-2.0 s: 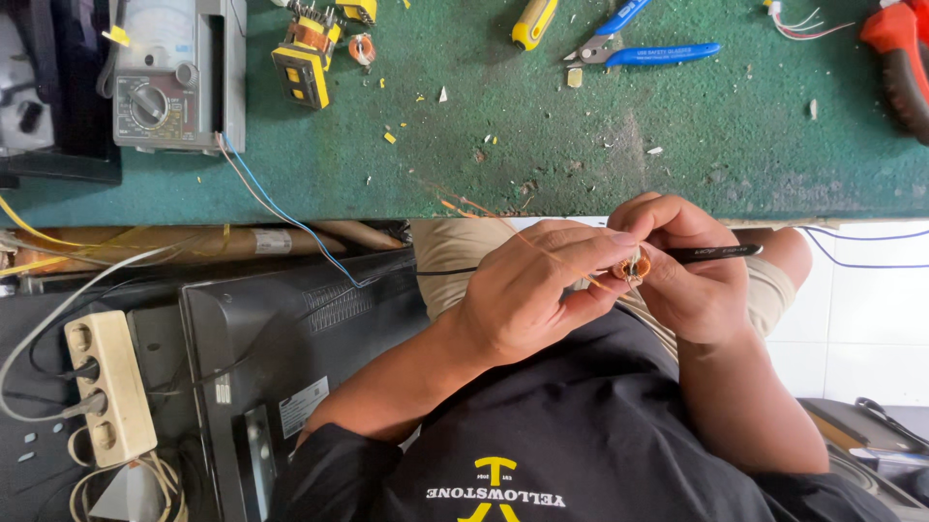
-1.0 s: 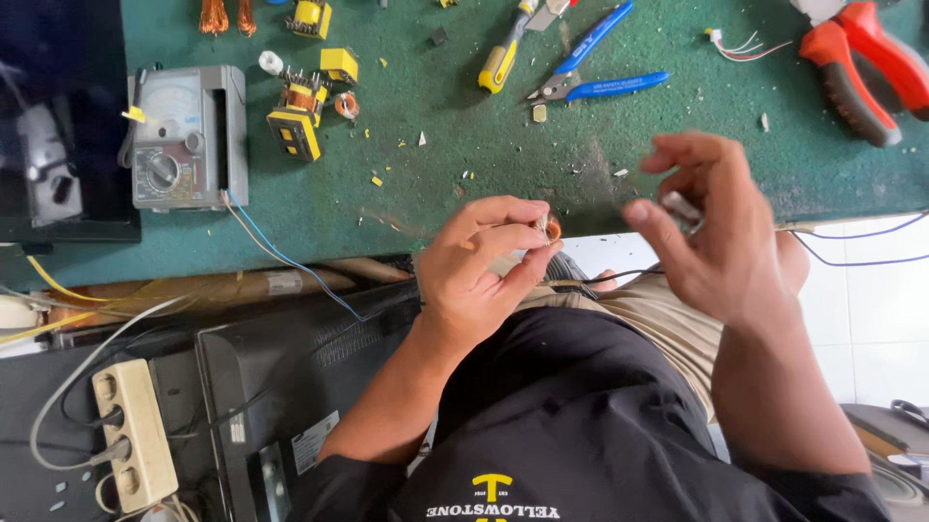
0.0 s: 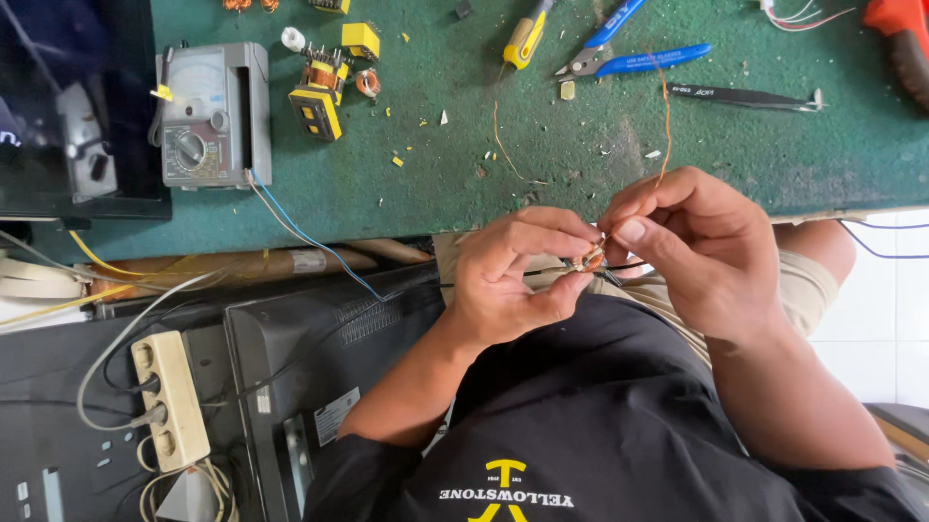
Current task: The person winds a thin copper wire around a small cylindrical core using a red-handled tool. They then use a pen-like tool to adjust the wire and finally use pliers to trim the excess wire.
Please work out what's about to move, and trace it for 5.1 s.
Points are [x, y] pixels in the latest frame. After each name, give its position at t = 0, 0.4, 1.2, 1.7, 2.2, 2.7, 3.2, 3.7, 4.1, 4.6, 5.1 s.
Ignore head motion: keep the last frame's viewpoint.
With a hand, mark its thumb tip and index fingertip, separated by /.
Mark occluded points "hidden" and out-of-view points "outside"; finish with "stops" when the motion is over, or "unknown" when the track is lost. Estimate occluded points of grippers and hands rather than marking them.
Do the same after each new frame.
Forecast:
small copper-wound ring core with trailing wire: [586, 258] [592, 270] [566, 217] [553, 191] [554, 188] [547, 194] [533, 199] [554, 246] [558, 258] [574, 257] [564, 258]
black tweezers: [740, 97] [740, 97] [745, 115] [747, 126] [733, 119] [729, 96] [724, 73] [720, 49] stops
blue-handled flush cutters: [620, 51] [620, 51] [620, 51] [620, 51] [620, 51] [617, 60] [711, 220] [626, 246] [619, 257] [635, 265] [622, 265]
left hand: [589, 276]/[580, 250] [594, 283]/[577, 267] [549, 193]/[561, 176] [549, 197]/[550, 187] [555, 205]/[550, 187] [552, 205]/[537, 193] [533, 217]/[521, 197] [546, 259]/[556, 226] [550, 272]/[562, 235] [567, 269]/[584, 238] [577, 272]/[565, 250]
right hand: [624, 230]/[628, 223] [632, 249]/[633, 240] [714, 103]/[731, 68] [739, 117]/[798, 106] [766, 119]/[736, 111] [642, 68]/[652, 59] [738, 246]/[732, 286] [610, 276]/[661, 242] [602, 275]/[668, 264] [613, 289]/[694, 281] [603, 290]/[674, 276]

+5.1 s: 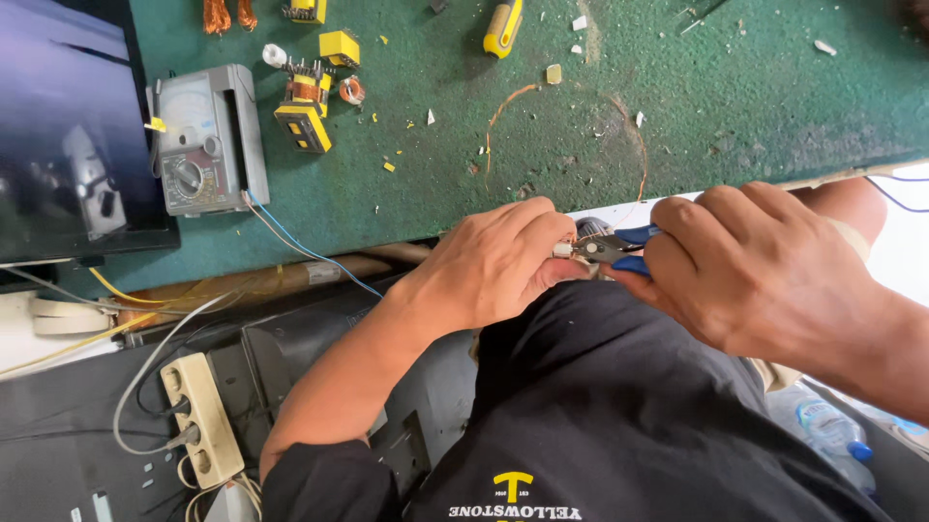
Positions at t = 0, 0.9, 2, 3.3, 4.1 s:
small copper-wound ring core with trailing wire: [566, 249] [576, 246] [561, 254] [573, 259] [551, 262]
blue-handled flush cutters: [627, 251] [625, 253] [637, 244] [646, 250] [664, 245]
left hand: [581, 262]/[566, 240] [564, 226]/[549, 264] [562, 210]/[553, 268] [566, 217]/[550, 283] [539, 235]/[563, 285]
right hand: [610, 278]/[683, 257] [605, 271]/[677, 263] [620, 257]/[660, 231] [643, 257]/[706, 250] [627, 270]/[718, 259]

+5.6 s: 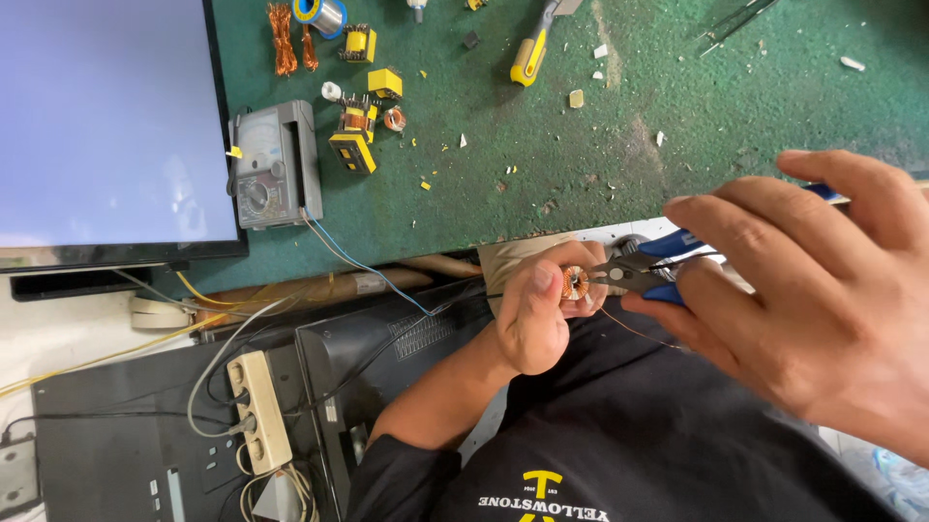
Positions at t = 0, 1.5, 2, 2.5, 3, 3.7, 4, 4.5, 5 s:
small copper-wound ring core with trailing wire: [573, 283] [575, 278] [577, 264] [595, 269] [596, 277] [568, 263] [569, 265] [574, 270] [579, 278]
blue-handled flush cutters: [656, 268] [659, 279] [761, 289] [680, 286] [661, 285] [660, 279] [653, 271] stops
left hand: [552, 269]/[601, 293] [556, 271]/[612, 278] [572, 282]/[598, 248] [606, 287]/[588, 251] [597, 287]/[581, 268] [569, 290]/[554, 256] [582, 296]/[555, 262] [589, 297]/[563, 262] [591, 310]/[569, 266]
right hand: [620, 297]/[716, 285] [650, 289]/[738, 325] [720, 335]/[758, 286] [651, 320]/[703, 303] [634, 317]/[704, 304] [646, 306]/[693, 281] [628, 303]/[679, 262] [622, 290]/[648, 257] [631, 287]/[650, 262]

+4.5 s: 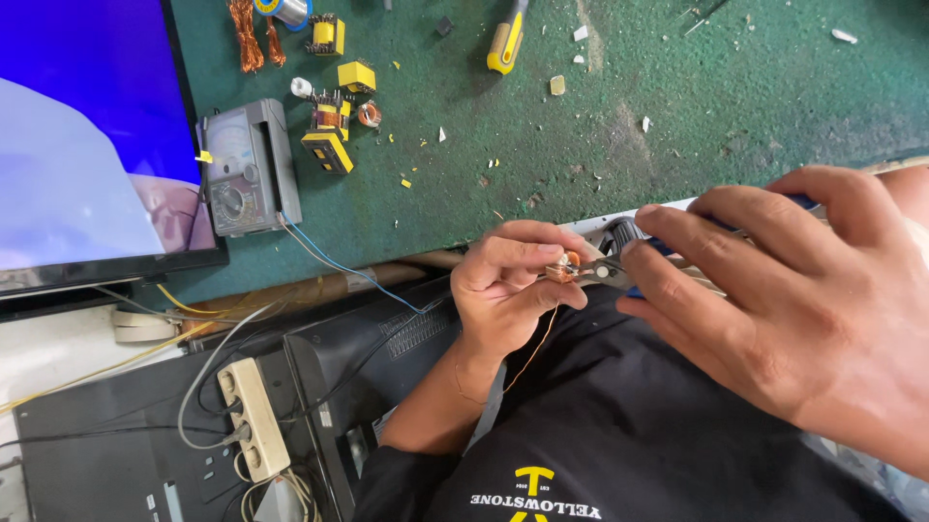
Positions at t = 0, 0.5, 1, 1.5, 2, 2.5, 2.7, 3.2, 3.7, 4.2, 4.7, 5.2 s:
small copper-wound ring core with trailing wire: [563, 267] [570, 274] [571, 279] [579, 284] [587, 297] [586, 289] [580, 284] [576, 278] [579, 273] [579, 274] [582, 276] [576, 263]
blue-handled flush cutters: [640, 271] [642, 274] [648, 278] [646, 279] [653, 287] [655, 288] [652, 284] [660, 285] [654, 279] [656, 278] [659, 281] [667, 272]
left hand: [580, 295]/[551, 259] [583, 308]/[559, 263] [584, 315]/[563, 267] [591, 322]/[570, 273] [594, 332]/[582, 285] [599, 318]/[574, 289] [593, 321]/[570, 280] [569, 303]/[565, 266] [582, 297]/[567, 262] [586, 301]/[572, 261] [595, 307]/[578, 267] [578, 292]/[565, 254]
right hand: [614, 289]/[640, 253] [624, 286]/[642, 259] [629, 298]/[654, 272] [622, 292]/[643, 265] [651, 263]/[656, 269] [669, 293]/[664, 289] [641, 322]/[649, 280] [649, 318]/[656, 269] [630, 315]/[647, 260] [631, 290]/[652, 274] [646, 288]/[670, 286] [639, 303]/[663, 256]

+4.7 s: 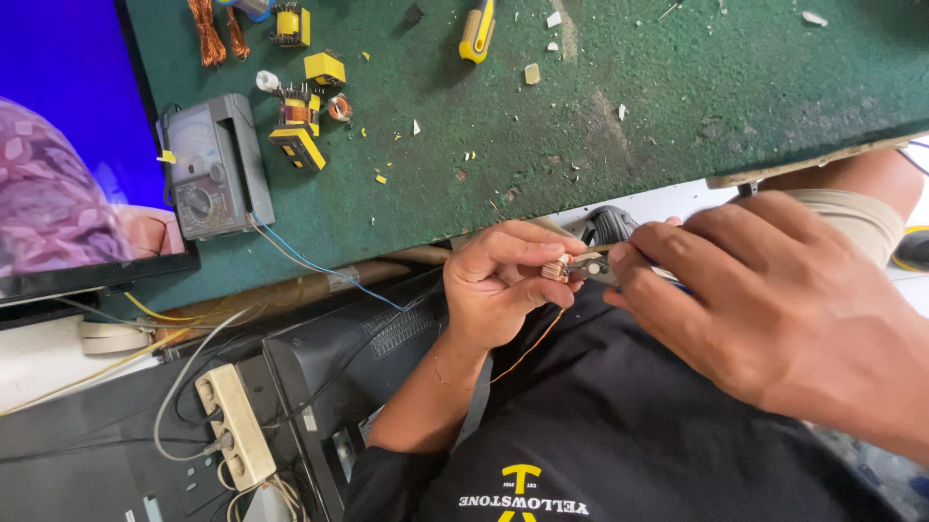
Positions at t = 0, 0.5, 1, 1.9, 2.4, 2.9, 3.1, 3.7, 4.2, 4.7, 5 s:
small copper-wound ring core with trailing wire: [557, 268] [552, 255] [558, 262] [551, 249] [553, 259] [556, 263] [561, 263] [566, 258] [566, 266] [566, 264] [560, 254]
blue-handled flush cutters: [631, 270] [639, 261] [631, 265] [645, 255] [627, 260] [623, 267] [627, 269] [650, 264] [632, 270] [645, 272] [646, 260]
left hand: [571, 299]/[553, 258] [554, 284]/[540, 246] [570, 288]/[545, 258] [560, 279]/[538, 245] [544, 278]/[543, 249] [567, 288]/[546, 257] [568, 284]/[547, 260] [565, 282]/[556, 249] [584, 296]/[561, 261] [569, 288]/[554, 259] [551, 276]/[550, 243]
right hand: [620, 277]/[642, 274] [613, 293]/[635, 245] [609, 290]/[628, 255] [623, 282]/[639, 239] [603, 287]/[618, 245] [600, 302]/[615, 260] [614, 306]/[619, 262] [625, 286]/[639, 245] [613, 296]/[625, 259] [622, 304]/[626, 275] [626, 291]/[638, 249]

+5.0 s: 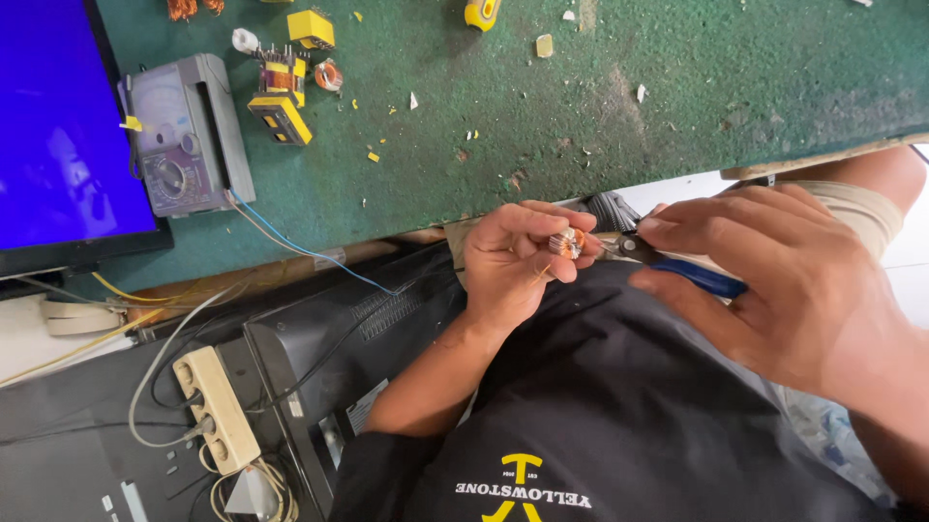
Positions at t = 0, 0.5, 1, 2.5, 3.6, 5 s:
small copper-wound ring core with trailing wire: [568, 242] [578, 253] [575, 241] [587, 251] [579, 234] [563, 221]
blue-handled flush cutters: [663, 254] [650, 261] [643, 249] [657, 253] [664, 253] [665, 239]
left hand: [558, 266]/[556, 230] [592, 286]/[567, 248] [589, 268]/[564, 239] [600, 278]/[582, 253] [579, 260]/[565, 230] [551, 234]/[559, 202]
right hand: [640, 286]/[656, 242] [630, 293]/[644, 256] [623, 265]/[645, 245] [630, 271]/[663, 260] [639, 279]/[657, 237] [629, 255]/[654, 225]

